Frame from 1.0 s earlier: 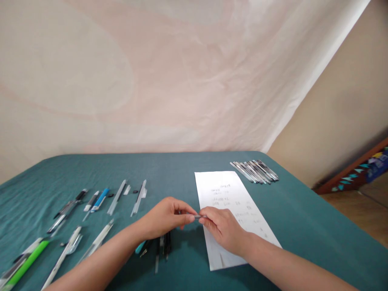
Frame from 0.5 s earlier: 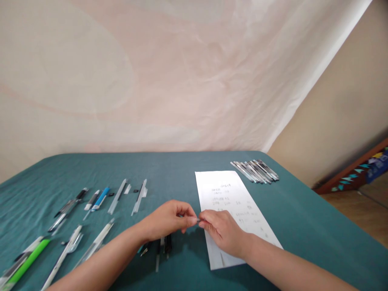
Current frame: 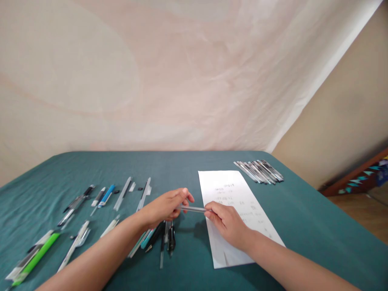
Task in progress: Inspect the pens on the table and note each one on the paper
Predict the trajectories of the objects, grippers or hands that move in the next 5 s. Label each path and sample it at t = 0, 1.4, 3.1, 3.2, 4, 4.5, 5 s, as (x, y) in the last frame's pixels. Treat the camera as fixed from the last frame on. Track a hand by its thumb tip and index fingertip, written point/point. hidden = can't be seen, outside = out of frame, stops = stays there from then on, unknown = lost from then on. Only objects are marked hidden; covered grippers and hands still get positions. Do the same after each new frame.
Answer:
clear gel pen: (195, 209) (241, 170) hidden hidden hidden hidden hidden
translucent pen barrel: (144, 194) (144, 194) (145, 194) (147, 191) (194, 221) (188, 203) (180, 196)
thin black ink refill: (140, 202) (140, 202) hidden hidden (183, 244) (192, 236) (190, 239)
left hand: (189, 189)/(193, 202) (201, 242)/(218, 223) (154, 190)/(146, 192) (154, 191)/(149, 190) (198, 224)/(192, 233) (198, 211)/(201, 208) (186, 189)/(195, 196)
right hand: (208, 214)/(206, 218) (250, 178)/(251, 181) (241, 183)/(247, 190) (241, 183)/(247, 190) (241, 183)/(247, 190) (236, 188)/(234, 188) (206, 223)/(205, 227)

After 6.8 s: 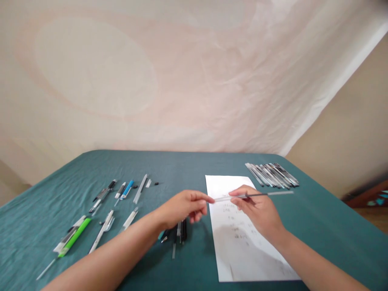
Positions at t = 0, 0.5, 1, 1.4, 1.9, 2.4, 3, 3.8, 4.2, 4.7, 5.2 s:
translucent pen barrel: (223, 199) (226, 208) (214, 221) (205, 222) (204, 223) (216, 205) (214, 209) (214, 212) (208, 198) (202, 199) (201, 198)
small black pen end plug: (156, 184) hidden hidden hidden (215, 211) (230, 194) (226, 201) (227, 210) (224, 206) (221, 201) (220, 203)
left hand: (207, 203)/(214, 204) (157, 184)/(158, 183) (209, 206)/(204, 212) (216, 205)/(216, 215) (219, 206)/(215, 216) (214, 209)/(216, 206) (214, 210)/(217, 209) (210, 211)/(218, 213) (209, 199)/(212, 199) (205, 199)/(209, 196) (205, 199)/(208, 197)
right hand: (232, 199)/(231, 197) (229, 202)/(229, 204) (223, 210)/(219, 211) (218, 208)/(218, 209) (216, 216)/(215, 214) (232, 196)/(229, 193) (229, 203)/(224, 201) (222, 216)/(218, 212) (226, 208)/(223, 203) (224, 206)/(223, 203) (224, 206)/(223, 210)

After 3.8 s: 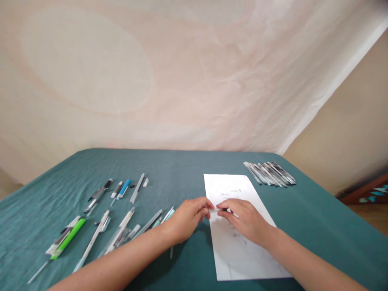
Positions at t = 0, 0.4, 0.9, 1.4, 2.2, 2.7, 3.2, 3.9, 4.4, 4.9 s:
translucent pen barrel: (212, 211) (206, 197) (200, 198) (199, 197) (200, 199) (201, 198) (199, 194) (202, 199) stops
small black pen end plug: (225, 209) (222, 205) (219, 200) (218, 202) (219, 206) (220, 204) (218, 201) (221, 209) stops
left hand: (208, 210)/(216, 213) (207, 198)/(211, 198) (203, 198)/(207, 195) (203, 198)/(206, 196) (205, 199)/(208, 198) (203, 198)/(207, 197) (203, 195)/(206, 193) (206, 199)/(209, 198) stops
right hand: (221, 215)/(216, 211) (224, 207)/(222, 202) (223, 205)/(221, 202) (222, 205)/(221, 209) (222, 209)/(223, 213) outside (264, 244)/(258, 229) (224, 210)/(224, 212) stops

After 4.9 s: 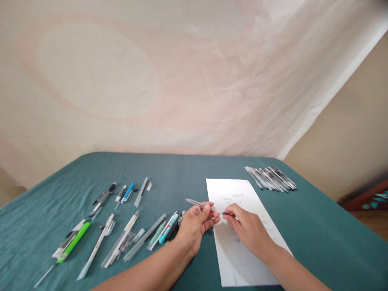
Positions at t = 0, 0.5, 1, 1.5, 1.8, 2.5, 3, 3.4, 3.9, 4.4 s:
right hand: (227, 216)/(227, 218) (226, 217)/(225, 218) (227, 218)/(227, 220) (227, 217)/(228, 219) (227, 217)/(227, 219) (229, 217)/(227, 220) (229, 218)/(227, 222) (227, 218)/(231, 230) (229, 217)/(232, 225) (228, 218)/(234, 230)

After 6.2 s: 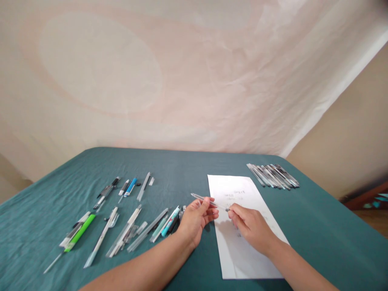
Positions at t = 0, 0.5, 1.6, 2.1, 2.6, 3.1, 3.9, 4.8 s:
translucent pen barrel: (210, 202) (210, 202) (210, 201) (211, 201) (211, 202) (211, 201) (217, 204) (280, 193)
small black pen end plug: (228, 209) (228, 210) (228, 207) (230, 206) (230, 208) (230, 207) (236, 214) (305, 201)
left hand: (210, 198)/(212, 201) (210, 198)/(212, 201) (210, 198)/(213, 199) (210, 198)/(213, 200) (210, 199)/(214, 200) (210, 198)/(214, 199) (214, 200)/(219, 204) (228, 227)/(236, 224)
right hand: (231, 213)/(236, 224) (231, 213)/(237, 225) (231, 211)/(234, 219) (233, 211)/(237, 221) (233, 211)/(238, 222) (233, 210)/(235, 221) (228, 219)/(225, 205) (268, 185)/(264, 187)

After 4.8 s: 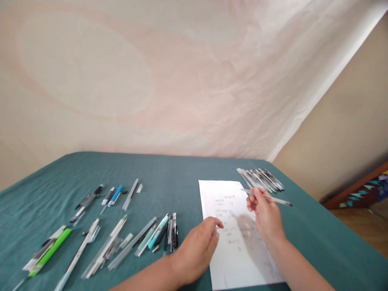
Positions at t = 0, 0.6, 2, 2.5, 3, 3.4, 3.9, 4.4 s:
translucent pen barrel: (267, 197) (284, 197) (256, 196) (254, 200) (250, 192) (253, 195) (260, 197) (258, 198)
small black pen end plug: (289, 205) (306, 206) (273, 195) (271, 198) (263, 184) (270, 193) (277, 199) (275, 198)
left hand: (219, 235)/(226, 231) (227, 263)/(229, 257) (223, 257)/(225, 251) stops
right hand: (256, 190)/(253, 192) (270, 187)/(269, 189) (241, 195)/(240, 197) (240, 199)/(239, 203) (239, 195)/(240, 199) (240, 195)/(240, 196) (246, 191)/(244, 194) (243, 196)/(244, 199)

